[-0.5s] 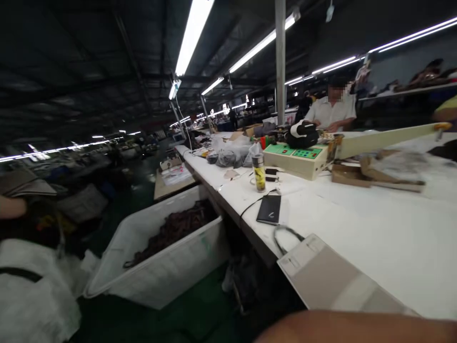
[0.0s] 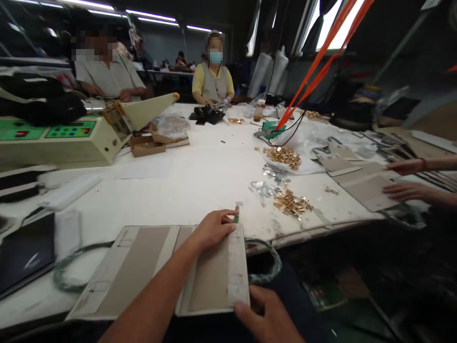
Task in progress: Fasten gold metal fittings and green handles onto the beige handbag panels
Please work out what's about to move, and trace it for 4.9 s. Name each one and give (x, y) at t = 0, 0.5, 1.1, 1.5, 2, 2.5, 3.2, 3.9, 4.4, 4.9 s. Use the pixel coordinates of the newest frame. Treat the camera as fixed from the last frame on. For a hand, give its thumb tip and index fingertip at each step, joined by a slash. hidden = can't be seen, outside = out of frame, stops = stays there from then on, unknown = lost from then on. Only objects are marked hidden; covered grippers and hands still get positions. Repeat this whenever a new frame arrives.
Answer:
green handbag panel with beige lining and handles: (174, 270) (181, 286) (175, 272) stops
left hand: (232, 227)/(237, 214) (235, 237)/(236, 224) (228, 251)/(230, 233) (229, 253)/(230, 234) (225, 251)/(229, 233) (221, 250)/(226, 232) (220, 257)/(226, 234) (228, 265)/(229, 239) (227, 253)/(228, 233) (227, 253)/(228, 233)
right hand: (233, 304)/(227, 305) (239, 253)/(240, 250) (239, 235)/(239, 238) (241, 241)/(239, 245) (239, 236)/(239, 240) (263, 186)/(261, 186) (259, 184)/(260, 185) (255, 192)/(260, 201) (241, 230)/(243, 242) (237, 231)/(240, 243)

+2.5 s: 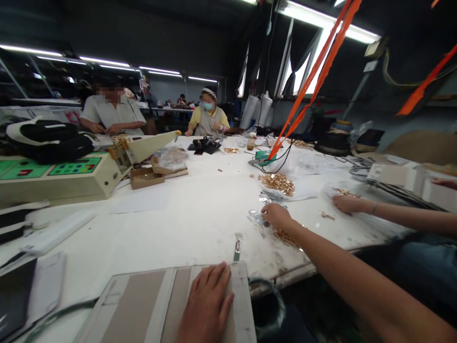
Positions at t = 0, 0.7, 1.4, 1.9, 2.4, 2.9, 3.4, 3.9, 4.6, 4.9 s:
left hand: (225, 292)/(230, 269) (225, 301)/(230, 272) (234, 312)/(233, 278) (232, 296)/(232, 271) (232, 296)/(232, 271) (233, 296)/(233, 270) (233, 284)/(236, 275) (235, 290)/(235, 279) (234, 287)/(237, 280) (231, 280)/(239, 274)
right hand: (265, 215)/(263, 214) (261, 212)/(261, 213) (257, 222)/(263, 232) (246, 267)/(249, 281) (242, 268)/(246, 282) (240, 270)/(242, 285) (242, 277)/(250, 296) (237, 279)/(243, 295) (236, 280)/(241, 285) (244, 279)/(241, 281)

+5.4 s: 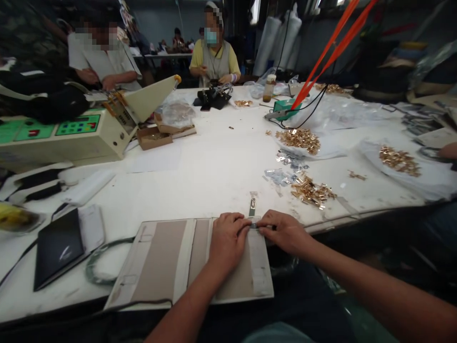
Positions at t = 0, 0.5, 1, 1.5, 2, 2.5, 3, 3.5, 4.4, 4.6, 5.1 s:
wooden-handled hand tool: (271, 228) hidden hidden hidden hidden hidden (282, 216) (259, 224) (248, 228) (233, 234) (239, 230)
left hand: (247, 227)/(252, 223) (248, 226)/(253, 224) (248, 227)/(254, 223) (249, 226)/(253, 224) (249, 226)/(253, 225) (250, 227)/(254, 222) (249, 228)/(254, 225) (248, 229)/(252, 225) (252, 320)/(248, 249) (242, 305)/(250, 250) (245, 304)/(251, 252)
right hand: (260, 230)/(253, 229) (258, 226)/(256, 228) (258, 223)/(259, 230) (261, 228)/(255, 227) (259, 231)/(253, 233) (258, 222)/(257, 227) (270, 187)/(271, 195) (275, 189)/(283, 209) (237, 203)/(251, 224) (213, 205)/(236, 226) (201, 217)/(224, 225)

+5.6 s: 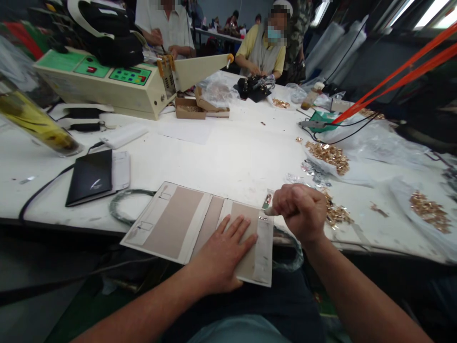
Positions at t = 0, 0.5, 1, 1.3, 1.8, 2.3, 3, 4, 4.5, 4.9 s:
wooden-handled hand tool: (272, 211) hidden hidden hidden hidden (311, 263) (312, 267) hidden hidden hidden
left hand: (243, 279)/(259, 236) (244, 277)/(260, 237) (239, 278)/(262, 243) stops
right hand: (287, 192)/(289, 217) (272, 194)/(282, 216) (269, 240)/(268, 234) (271, 238)/(267, 233) (267, 239)/(262, 236) (266, 236)/(264, 240) (268, 236)/(263, 236) (314, 191)/(309, 191) (315, 174)/(310, 177) unknown

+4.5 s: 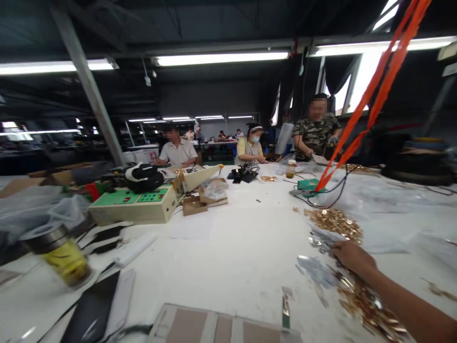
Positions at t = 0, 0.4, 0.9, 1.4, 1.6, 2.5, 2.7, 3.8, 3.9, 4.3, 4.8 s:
left hand: outside/(304, 331) (268, 338)/(287, 325) outside outside outside outside outside outside outside outside outside

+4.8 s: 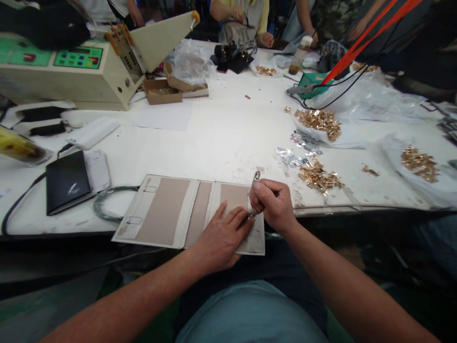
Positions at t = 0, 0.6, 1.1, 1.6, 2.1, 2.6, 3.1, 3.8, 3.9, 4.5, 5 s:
green handbag panel with beige lining and handles: (198, 214) (198, 214) (198, 214) (198, 214) (192, 210) (218, 238) (224, 229) (236, 230) (248, 247) (278, 222) (246, 208)
wooden-handled hand tool: (257, 209) (241, 212) (246, 213) (251, 215) (353, 269) hidden hidden hidden hidden (309, 222) (282, 207)
left hand: (242, 250)/(254, 222) (240, 251)/(253, 224) (239, 249)/(254, 223) (240, 252)/(252, 224) (222, 229)/(241, 211) (144, 249)/(190, 205) (147, 242)/(196, 214) (174, 244)/(218, 219) (197, 262)/(236, 226) (274, 220)/(261, 188) (232, 188)/(225, 164)
right hand: (258, 181)/(263, 204) (225, 184)/(241, 207) (215, 189)/(234, 206) (256, 186)/(264, 211) unknown

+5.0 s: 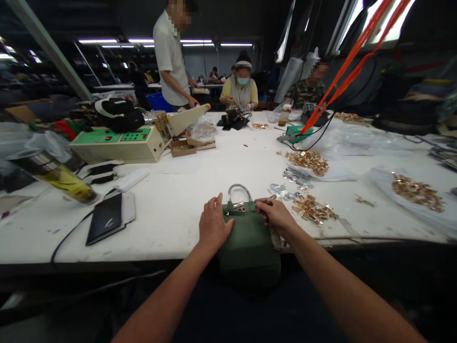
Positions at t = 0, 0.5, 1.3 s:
green handbag panel with beige lining and handles: (247, 242) (246, 232) (243, 229)
wooden-handled hand tool: (276, 238) (262, 221) (245, 226)
left hand: (232, 221)/(226, 200) (233, 220)/(237, 218) (237, 225)/(237, 224)
right hand: (256, 203)/(255, 204) (269, 210)/(265, 213) (248, 234)/(243, 222)

